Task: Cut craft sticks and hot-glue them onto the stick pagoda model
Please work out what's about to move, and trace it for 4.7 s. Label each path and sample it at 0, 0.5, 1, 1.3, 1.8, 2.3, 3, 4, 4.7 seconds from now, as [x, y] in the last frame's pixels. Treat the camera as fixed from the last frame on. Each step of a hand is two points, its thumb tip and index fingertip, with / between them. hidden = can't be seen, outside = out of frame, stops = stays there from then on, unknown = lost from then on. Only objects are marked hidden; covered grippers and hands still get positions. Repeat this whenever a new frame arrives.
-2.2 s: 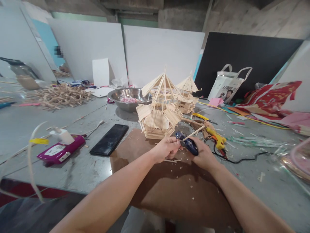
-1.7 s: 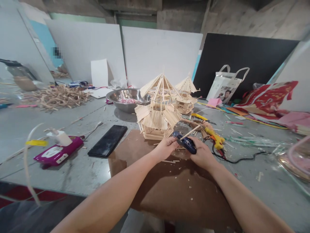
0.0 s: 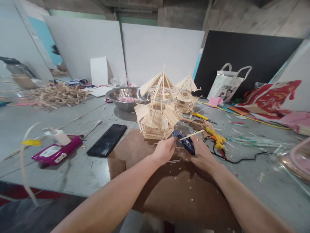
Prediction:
blue-handled cutting pliers: [186, 143] [187, 144] [187, 145] [186, 143] [187, 142] [186, 142] [188, 143] [194, 147] [195, 147]
thin wooden craft stick: [190, 136] [193, 138] [193, 141] [192, 138] [192, 136] [189, 131] [185, 129] [186, 137] [186, 137]
left hand: [176, 143]/[179, 144] [177, 144]/[180, 144] [177, 143]/[178, 144] [175, 143]/[180, 142] [177, 142]/[180, 143] [179, 140]/[179, 146] [179, 140]/[178, 148] [180, 145]/[176, 149] [180, 145]/[176, 149]
right hand: [187, 152]/[185, 137] [187, 152]/[185, 136] [185, 152]/[183, 137] [183, 151]/[185, 135] [185, 151]/[185, 135] [191, 152]/[188, 140] [193, 152]/[190, 150] [187, 147]/[194, 154] [186, 146]/[193, 153]

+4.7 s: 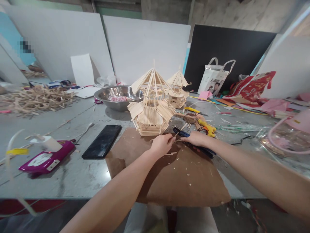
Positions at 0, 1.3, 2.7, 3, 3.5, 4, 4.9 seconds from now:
blue-handled cutting pliers: [189, 139] [188, 137] [186, 135] [185, 133] [186, 137] stops
thin wooden craft stick: [180, 131] [180, 130] [180, 127] [180, 123] [182, 130] [179, 137] [189, 133]
left hand: [175, 138]/[172, 143] [174, 138]/[172, 138] [172, 133]/[171, 138] [174, 133]/[173, 140] [174, 136]/[171, 141] [176, 139]/[172, 142] [177, 137]/[177, 134]
right hand: [181, 139]/[188, 145] [182, 139]/[188, 146] [187, 142]/[184, 131] [186, 140]/[186, 128] [188, 132]/[195, 118] [182, 139]/[183, 140] [190, 131]/[189, 131]

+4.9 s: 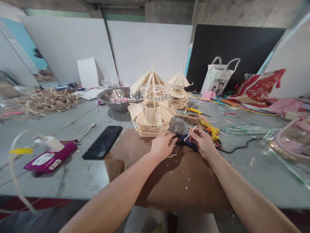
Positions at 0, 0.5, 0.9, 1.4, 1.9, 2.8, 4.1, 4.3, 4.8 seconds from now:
thin wooden craft stick: [189, 135] [186, 136] [184, 133] [208, 136] [175, 108] [148, 88] stops
left hand: [177, 139]/[177, 136] [180, 143]/[180, 146] [179, 140]/[180, 143] [202, 147]/[204, 155] [173, 120]/[175, 129] [149, 97]/[148, 101] [145, 97]/[148, 100] stops
right hand: [190, 133]/[190, 133] [188, 136]/[187, 135] [206, 118]/[201, 121] [192, 89]/[185, 92] [197, 105]/[194, 108] [190, 127]/[189, 129] [188, 129]/[187, 131] stops

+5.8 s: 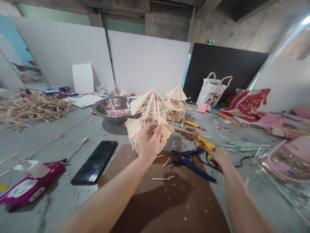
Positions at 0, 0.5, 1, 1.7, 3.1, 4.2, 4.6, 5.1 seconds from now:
thin wooden craft stick: [159, 116] [183, 131] [181, 131] [178, 131] [178, 131] [177, 131] [179, 129] [154, 111]
yellow hot glue gun: [207, 144] [210, 135] [214, 134] [196, 147] [202, 143] [206, 142] [209, 138] [203, 140]
left hand: [162, 125]/[161, 129] [182, 143]/[180, 148] [177, 141]/[175, 144] [170, 139]/[169, 140] [170, 138]/[167, 141] [170, 139]/[168, 141] [173, 137]/[171, 141] [161, 123]/[158, 128]
right hand: [206, 149]/[211, 154] [209, 141]/[210, 143] [208, 143]/[206, 140] [191, 156]/[190, 154] [195, 149]/[196, 151] [199, 147]/[199, 149] [202, 143]/[201, 144] [200, 144]/[199, 145]

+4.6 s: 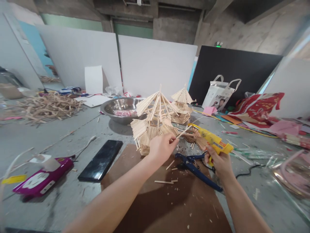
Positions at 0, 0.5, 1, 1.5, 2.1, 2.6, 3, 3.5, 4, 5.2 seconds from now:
thin wooden craft stick: [184, 131] [159, 113] [157, 110] [155, 110] [155, 109] stops
yellow hot glue gun: [216, 142] [211, 143] [210, 144] [210, 144] [210, 144] stops
left hand: [178, 140]/[175, 143] [166, 125]/[163, 130] [160, 122]/[155, 128] [157, 121]/[153, 128] [156, 121]/[153, 127] [155, 120]/[154, 126] [155, 120]/[154, 125] [151, 121]/[154, 124] [152, 120]/[154, 124] [156, 118]/[153, 113]
right hand: [207, 147]/[207, 148] [205, 148]/[204, 149] [204, 148]/[203, 148] [203, 148]/[203, 149] stops

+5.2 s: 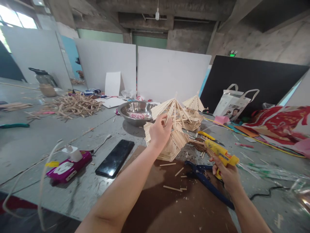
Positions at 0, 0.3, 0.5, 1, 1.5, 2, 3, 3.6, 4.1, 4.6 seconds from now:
left hand: [171, 121]/[168, 117] [170, 120]/[168, 117] [171, 120]/[168, 117] [172, 113]/[172, 116] [173, 112]/[173, 120] [173, 112]/[172, 121] [174, 117]/[172, 120] [172, 120]/[170, 113] [173, 122]/[169, 112] [162, 123]/[161, 123]

